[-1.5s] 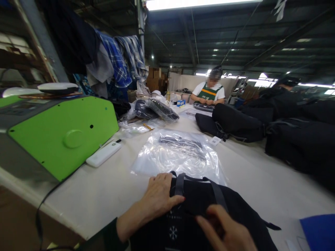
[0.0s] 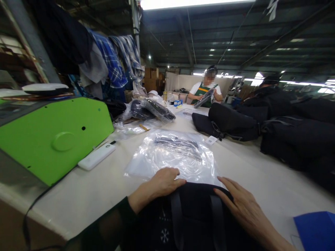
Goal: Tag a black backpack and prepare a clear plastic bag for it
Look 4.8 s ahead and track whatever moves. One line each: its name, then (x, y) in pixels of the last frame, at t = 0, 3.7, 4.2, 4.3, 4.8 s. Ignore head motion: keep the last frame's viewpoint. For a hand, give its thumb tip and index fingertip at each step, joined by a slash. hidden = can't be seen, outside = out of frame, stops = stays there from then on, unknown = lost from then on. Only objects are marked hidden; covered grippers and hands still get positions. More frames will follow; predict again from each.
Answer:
black backpack: (191, 220) hidden (141, 206) (140, 206) (165, 207)
right hand: (218, 190)/(216, 179) (185, 169)/(188, 178) (178, 177)/(182, 183) (180, 173)/(184, 180) (184, 166)/(188, 174)

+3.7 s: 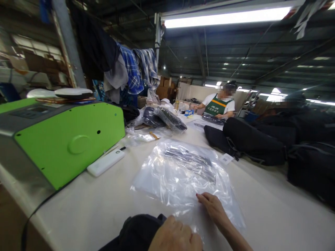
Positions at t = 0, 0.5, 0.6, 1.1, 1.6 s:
black backpack: hidden (146, 234) (145, 234) (175, 242) (175, 242)
right hand: (198, 193)/(200, 204) (189, 201)/(193, 209) (192, 197)/(196, 206) (199, 190)/(202, 200) (195, 207)/(195, 191)

